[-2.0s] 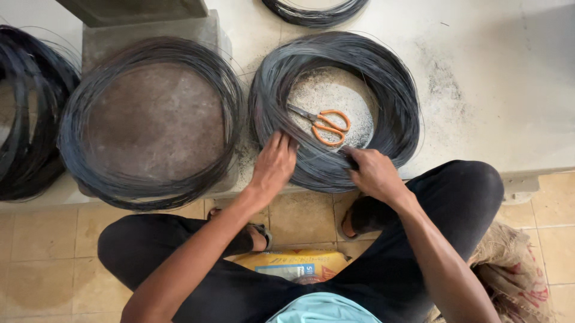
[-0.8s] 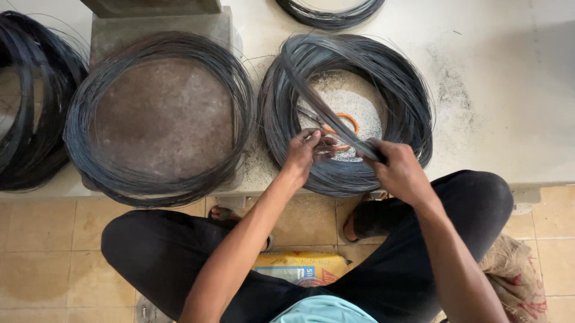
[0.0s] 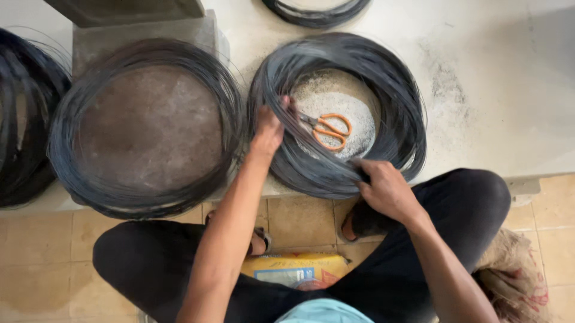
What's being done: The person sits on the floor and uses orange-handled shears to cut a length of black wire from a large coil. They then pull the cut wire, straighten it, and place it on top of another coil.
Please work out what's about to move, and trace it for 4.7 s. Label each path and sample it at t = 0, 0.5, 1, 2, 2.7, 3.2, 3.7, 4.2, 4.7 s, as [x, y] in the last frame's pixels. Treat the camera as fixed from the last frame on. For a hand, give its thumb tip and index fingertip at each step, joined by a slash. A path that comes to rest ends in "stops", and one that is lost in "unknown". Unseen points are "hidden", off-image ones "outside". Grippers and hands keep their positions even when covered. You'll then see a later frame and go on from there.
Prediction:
thin loop bundle of black wire: [341, 113] [346, 113] [348, 115] [344, 121] [351, 120] [349, 121] [348, 120] [352, 118] [372, 113]
left hand: [288, 96]/[290, 100] [288, 92]/[294, 95] [299, 136]/[306, 136] [344, 185]/[355, 184] [319, 170]/[326, 175] [331, 167]/[311, 179] [318, 200]/[336, 165] [326, 180]/[332, 183] [336, 180]/[342, 184]
right hand: [356, 183]/[350, 167] [359, 183]/[351, 161] [361, 184]/[353, 164] [367, 183]/[360, 162] [363, 197]/[371, 159] [405, 163]/[395, 165] [398, 162]/[394, 171] [438, 115]/[418, 127] [453, 107]/[452, 118]

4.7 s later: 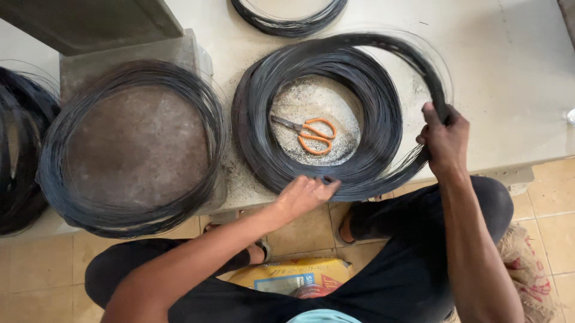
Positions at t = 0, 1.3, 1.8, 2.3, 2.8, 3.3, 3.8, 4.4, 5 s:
thin loop bundle of black wire: [349, 115] [360, 103] [364, 110] [370, 107] [386, 102] [401, 89] [367, 110] [336, 145] [355, 126]
left hand: [321, 184]/[328, 187] [284, 106]/[268, 94] [295, 71]/[249, 46] [301, 73]/[285, 68] [292, 79]/[288, 49] [315, 34]/[306, 14] [310, 52]/[310, 37] [251, 115]/[233, 99] [275, 91]/[271, 84]
right hand: [425, 103]/[426, 114] [465, 105]/[446, 112] [456, 118]/[437, 125] [459, 106]/[443, 112] [490, 84]/[476, 97] [510, 81]/[488, 97] [469, 94]/[451, 110] [414, 107]/[406, 123] [441, 83]/[434, 103]

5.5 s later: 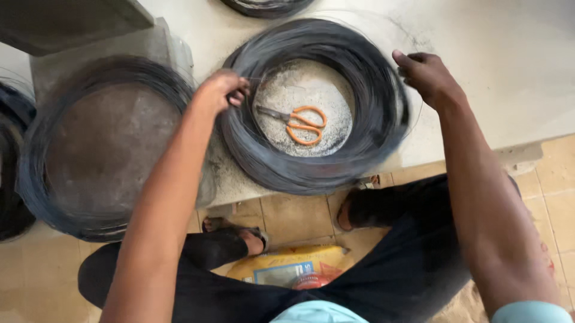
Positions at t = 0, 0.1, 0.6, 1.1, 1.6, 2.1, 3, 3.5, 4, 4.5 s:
thin loop bundle of black wire: [314, 106] [309, 104] [311, 108] [312, 106] [306, 100] [325, 97] [339, 88] [349, 97] [390, 83] [352, 102]
left hand: [242, 81]/[248, 85] [235, 79]/[240, 84] [238, 89]/[242, 86] [241, 89]/[248, 91] [243, 94]/[255, 94] [246, 111]/[257, 110] [236, 66]/[247, 59] [258, 67]/[263, 65] [295, 65]/[301, 68] [285, 84]/[285, 75]
right hand: [392, 53]/[403, 62] [402, 48]/[434, 46] [314, 200]/[294, 198] [349, 188]/[328, 201] [340, 181]/[295, 203] [378, 87]/[432, 68] [431, 65]/[449, 65] [436, 67]/[427, 98] [481, 42]/[471, 73] [421, 69]/[476, 40]

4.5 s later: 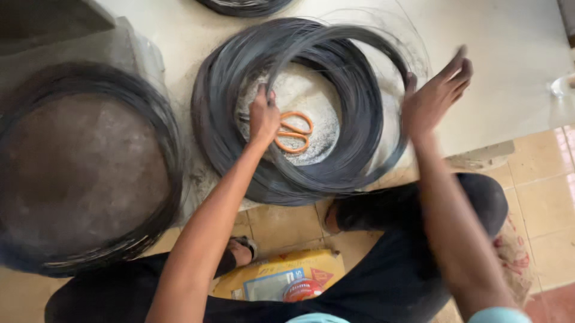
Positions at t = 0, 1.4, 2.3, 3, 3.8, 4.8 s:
orange-handled shears: [285, 129] [395, 150] [393, 119] [394, 115] [385, 124] [390, 119]
left hand: [269, 93]/[268, 83] [381, 86]/[393, 78] [387, 96]/[388, 96] [383, 101]/[389, 94] [379, 111]/[385, 101] [387, 103]/[388, 99]
right hand: [408, 77]/[463, 50] [387, 149]/[372, 160] [379, 114]/[374, 125] [390, 101]/[385, 104] [374, 122]/[386, 111] [403, 108]/[366, 121]

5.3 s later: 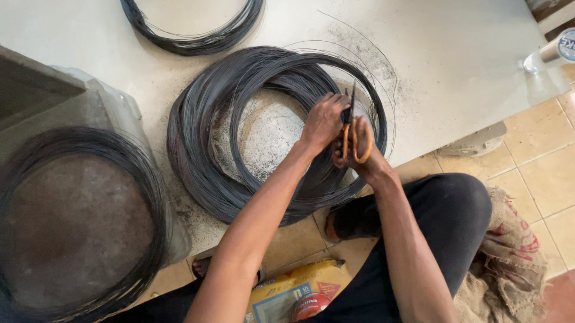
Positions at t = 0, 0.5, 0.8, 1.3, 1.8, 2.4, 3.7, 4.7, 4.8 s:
orange-handled shears: [352, 130] [347, 148] [368, 139] [363, 100] [320, 154] [283, 148] stops
thin loop bundle of black wire: [308, 132] [308, 132] [308, 132] [308, 134] [306, 134] [308, 130] [258, 144] [21, 246] [49, 237]
left hand: [349, 109]/[349, 110] [347, 98]/[348, 98] [327, 117]/[333, 94] [261, 151]/[258, 129] [250, 154]/[225, 129] [243, 158]/[226, 128] [137, 236]/[55, 223] outside outside
right hand: [363, 119]/[333, 133] [359, 125]/[333, 149] [360, 145]/[369, 148] [359, 115]/[360, 109] [323, 156]/[327, 151] [368, 150]/[388, 151] [399, 156]/[425, 147] [113, 187]/[126, 182] [134, 175]/[144, 172]

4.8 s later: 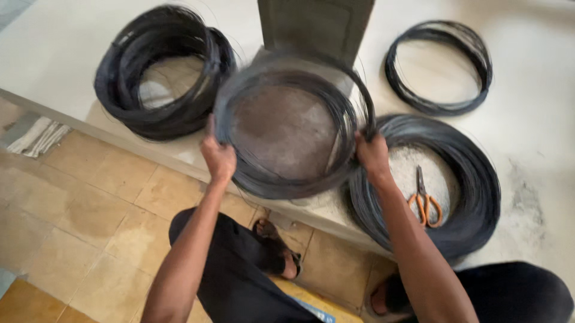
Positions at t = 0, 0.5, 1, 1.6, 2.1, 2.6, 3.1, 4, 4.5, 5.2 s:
thin loop bundle of black wire: [295, 124] [293, 132] [294, 131] [293, 131] [293, 131] [294, 132] [295, 125] [349, 107] [479, 141] [564, 190]
left hand: [223, 146]/[212, 116] [224, 141]/[218, 115] [224, 127]/[220, 109] [228, 129]/[220, 111] [231, 131]/[220, 114] [238, 141]/[227, 121] [226, 145]/[217, 134] [259, 134]/[247, 114] [381, 164]/[367, 147] [447, 179]/[445, 170]
right hand: [360, 133]/[361, 136] [355, 140]/[361, 149] [356, 139]/[364, 149] [353, 143]/[364, 151] [348, 146]/[358, 152] [347, 147]/[363, 149] [357, 142]/[371, 139] [427, 136]/[415, 145] outside outside

